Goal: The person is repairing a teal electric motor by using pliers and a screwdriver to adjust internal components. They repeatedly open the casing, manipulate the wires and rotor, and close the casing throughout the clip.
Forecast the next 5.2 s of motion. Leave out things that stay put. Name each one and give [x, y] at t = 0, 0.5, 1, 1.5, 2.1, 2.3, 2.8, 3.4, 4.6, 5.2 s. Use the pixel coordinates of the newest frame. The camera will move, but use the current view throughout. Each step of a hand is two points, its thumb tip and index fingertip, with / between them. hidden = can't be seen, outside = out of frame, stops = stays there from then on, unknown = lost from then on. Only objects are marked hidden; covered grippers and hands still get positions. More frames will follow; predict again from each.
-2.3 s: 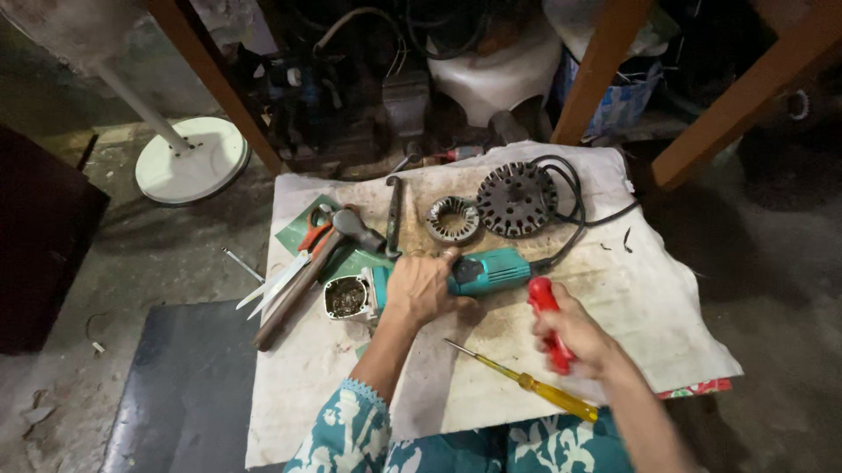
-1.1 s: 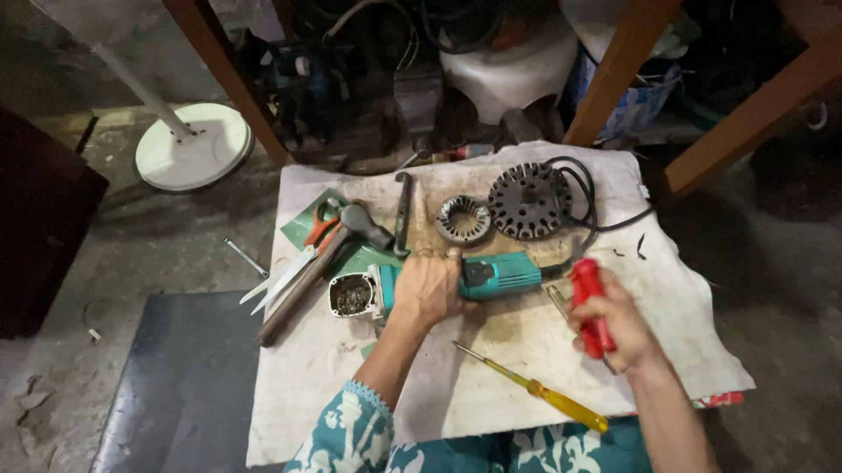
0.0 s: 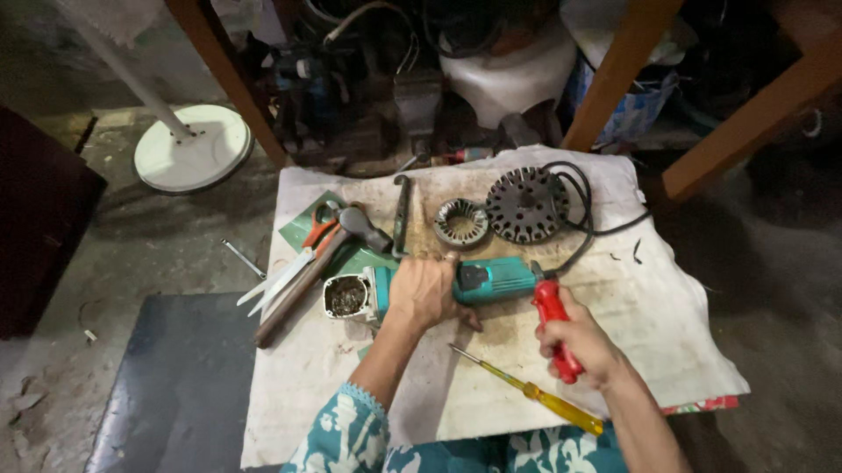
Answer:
red-handled pliers: [553, 319] [611, 285] [612, 274] [599, 283] [511, 280] [508, 296] [567, 272] [558, 287] [588, 280] [599, 276]
dark metal bar with bent ends: [401, 215] [401, 215] [401, 215] [401, 215] [401, 215] [401, 215] [401, 215] [401, 215] [401, 215] [408, 199]
left hand: [478, 328]/[448, 260] [453, 316]/[441, 267] [465, 325]/[454, 282] [469, 314]/[449, 260] [455, 283]/[450, 263] [450, 265]/[451, 260] [479, 321]/[457, 260] [467, 291]/[456, 254] [490, 297]/[439, 273] [412, 207]/[408, 207]
right hand: [547, 334]/[542, 294] [601, 311]/[636, 264] [602, 299]/[630, 264] [589, 310]/[613, 266] [515, 316]/[521, 260] [510, 334]/[518, 276] [560, 285]/[566, 259] [585, 279]/[567, 270] [574, 311]/[597, 260] [584, 297]/[614, 266]

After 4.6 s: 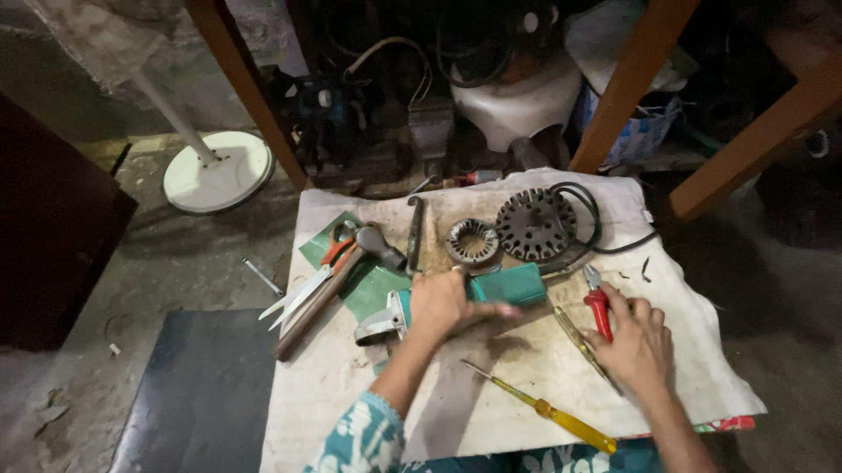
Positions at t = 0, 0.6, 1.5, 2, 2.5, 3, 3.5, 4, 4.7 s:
dark metal bar with bent ends: [414, 234] [421, 222] [579, 317] [613, 319] [601, 315] [617, 296] [563, 306] [596, 293] [565, 309]
left hand: [502, 318]/[452, 294] [426, 229]/[422, 229] [580, 332]/[566, 317] [514, 330]/[476, 268] [501, 317]/[475, 275] stops
right hand: [586, 334]/[609, 284] [596, 320]/[626, 289] [582, 336]/[567, 324] [618, 323]/[598, 322] [608, 316]/[601, 306] [624, 300]/[620, 293] [570, 314]/[566, 306] [603, 300]/[599, 293] [570, 313]/[566, 308]

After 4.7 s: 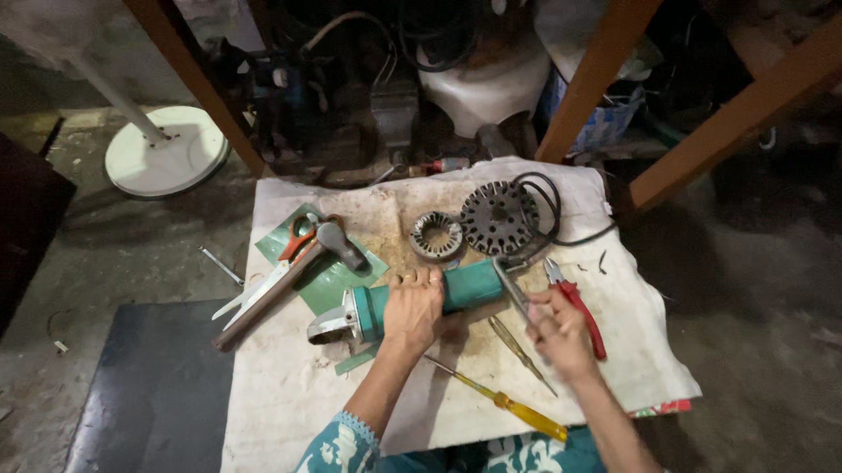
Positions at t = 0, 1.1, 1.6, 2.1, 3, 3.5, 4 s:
dark metal bar with bent ends: [524, 307] [527, 328] [517, 328] [533, 318] [515, 328] [537, 314] [542, 316]
left hand: [459, 316]/[436, 273] [424, 300]/[418, 271] [438, 323]/[423, 267] [438, 323]/[420, 272] [429, 305]/[422, 265] [427, 320]/[409, 259] [423, 335]/[426, 283]
right hand: [529, 308]/[526, 302] [527, 338]/[530, 318] [519, 331]/[521, 317] [531, 326]/[537, 312] [515, 335]/[518, 325] [541, 322]/[543, 309] [545, 325]/[546, 309]

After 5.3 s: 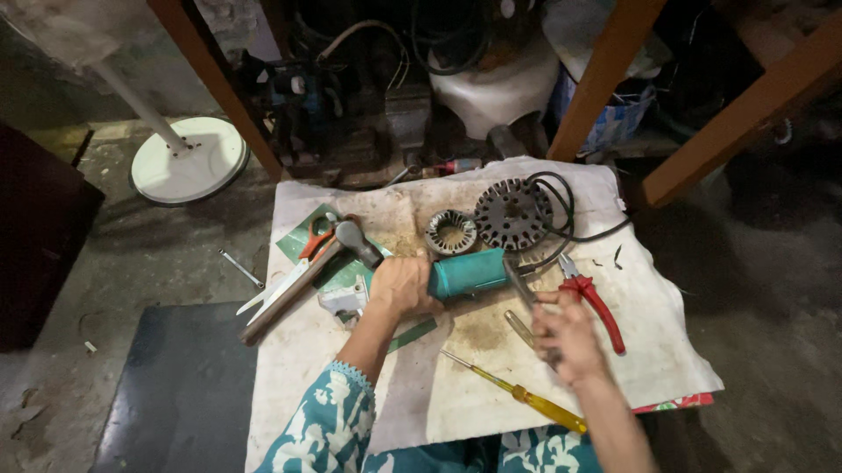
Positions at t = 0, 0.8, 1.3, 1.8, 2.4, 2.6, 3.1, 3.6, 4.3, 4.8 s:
dark metal bar with bent ends: [531, 307] [531, 306] [557, 296] [532, 303] [547, 301] [543, 301] [537, 304] [565, 288] [529, 299] [530, 299]
left hand: [440, 309]/[418, 256] [437, 303]/[418, 255] [434, 309]/[414, 257] [436, 315]/[414, 258] [434, 306]/[419, 265] [435, 306]/[421, 278] [447, 300]/[420, 268] [456, 322]/[425, 268] [447, 321]/[421, 269] [448, 324]/[421, 272]
right hand: [534, 311]/[536, 300] [536, 310]/[533, 298] [561, 303]/[565, 295] [533, 309]/[531, 299] [551, 307]/[554, 295] [539, 309]/[548, 295] [538, 308]/[540, 294] [560, 290]/[567, 282] [530, 309]/[528, 298] [532, 309]/[531, 296]

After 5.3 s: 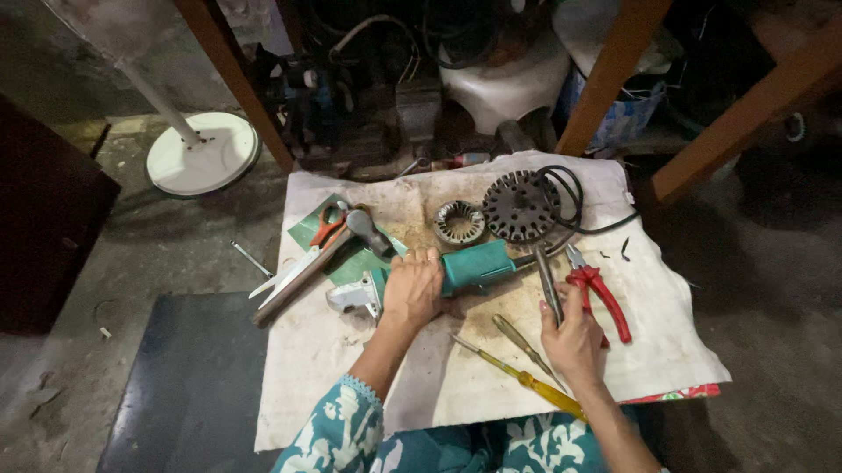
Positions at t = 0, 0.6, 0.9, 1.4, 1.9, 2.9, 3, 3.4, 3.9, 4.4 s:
teal angle grinder: [426, 277] [423, 270] [422, 271] [423, 268] [424, 266] [419, 269] [421, 270] [420, 269] [415, 265] [416, 263]
dark metal bar with bent ends: [553, 298] [560, 295] [555, 296] [582, 271] [560, 266] [550, 311] stops
yellow-handled screwdriver: [525, 378] [525, 378] [525, 378] [525, 378] [525, 378] [525, 378] [525, 378] [512, 367] [517, 337] [561, 310]
small translucent tester screwdriver: [528, 349] [528, 349] [528, 349] [528, 349] [528, 349] [528, 349] [528, 349] [528, 349] [518, 326] [553, 295]
left hand: [441, 287]/[429, 258] [437, 303]/[424, 245] [434, 287]/[420, 255] [445, 295]/[426, 261] [445, 295]/[425, 263] [445, 291]/[433, 254] [445, 289]/[426, 260] [445, 288]/[439, 246] [446, 286]/[425, 256] [443, 281]/[423, 255]
right hand: [546, 306]/[560, 289] [550, 305]/[565, 288] [548, 309]/[563, 287] [580, 280]/[581, 269] [565, 276]/[563, 266] [549, 323]/[556, 304] [545, 320]/[552, 302] [488, 376]/[508, 323] [511, 338]/[511, 317] [556, 308]/[558, 294]

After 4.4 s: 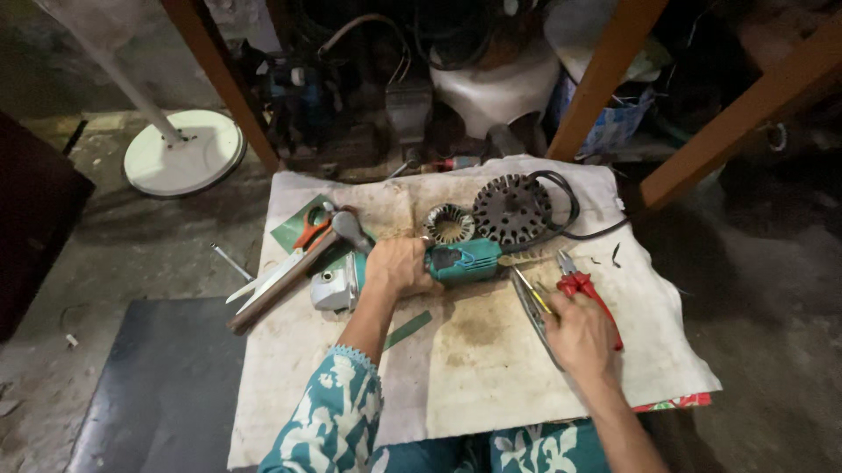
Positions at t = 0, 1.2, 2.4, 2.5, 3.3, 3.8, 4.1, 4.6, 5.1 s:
dark metal bar with bent ends: [535, 318] [535, 318] hidden hidden [537, 323] [611, 298] [534, 310] [548, 317] [556, 309]
small translucent tester screwdriver: [546, 296] [536, 279] [500, 312] [495, 317] [505, 299] stops
right hand: [546, 314]/[548, 299] [530, 289]/[541, 268] [505, 305]/[493, 283] [492, 312]/[485, 289] [548, 338]/[555, 331] [604, 307]/[601, 296] [548, 321]/[539, 312] [546, 325]/[547, 317] [557, 321]/[559, 314]

